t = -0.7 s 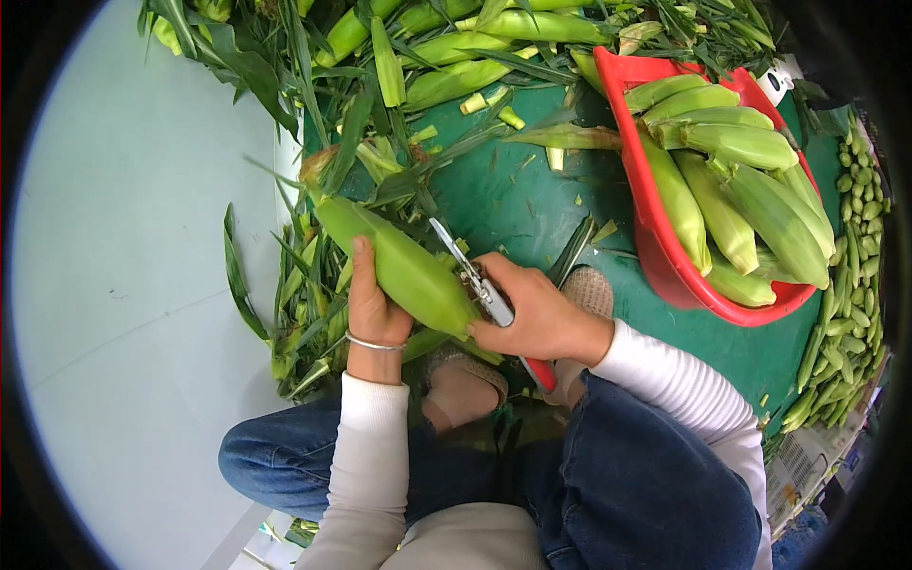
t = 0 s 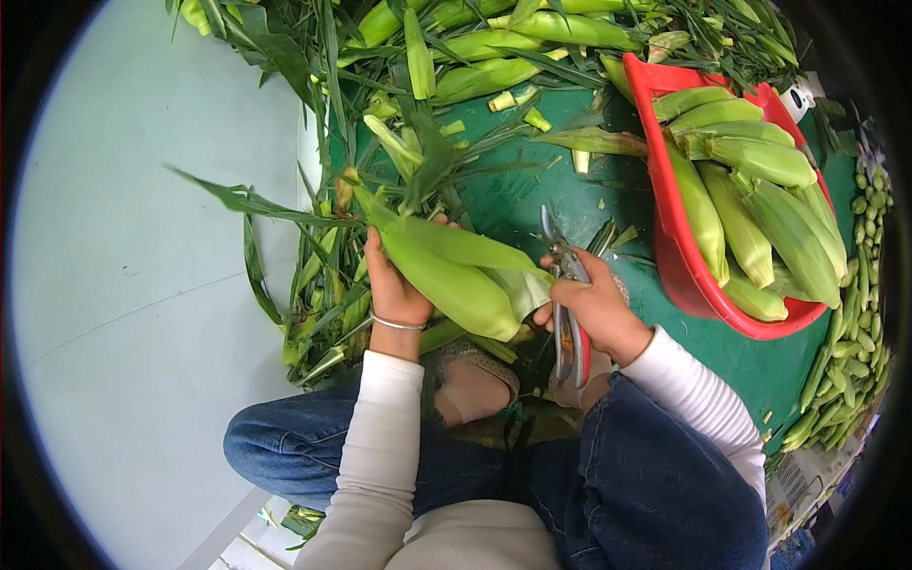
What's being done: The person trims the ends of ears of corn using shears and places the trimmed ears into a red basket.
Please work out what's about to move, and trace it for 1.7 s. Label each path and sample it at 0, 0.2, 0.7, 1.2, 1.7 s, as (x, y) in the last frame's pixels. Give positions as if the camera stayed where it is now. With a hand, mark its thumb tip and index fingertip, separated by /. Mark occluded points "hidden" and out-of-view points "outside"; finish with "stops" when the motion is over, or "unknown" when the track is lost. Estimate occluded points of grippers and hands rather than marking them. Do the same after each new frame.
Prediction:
ear of corn in green husk: (445, 279) (403, 261) (458, 292) (442, 309) (447, 311)
red-handled metal shears: (569, 285) (580, 284) (533, 305) (530, 316) (504, 317)
green corn husk leaf: (506, 271) (531, 238) (540, 251) stops
left hand: (362, 236)/(405, 221) (333, 230)/(375, 219) (479, 271)/(478, 268) (467, 282)/(473, 277) (470, 286)/(475, 286)
right hand: (551, 287)/(546, 265) (562, 296)/(565, 267) (519, 322)/(504, 273) (522, 325)/(514, 292) (509, 330)/(512, 297)

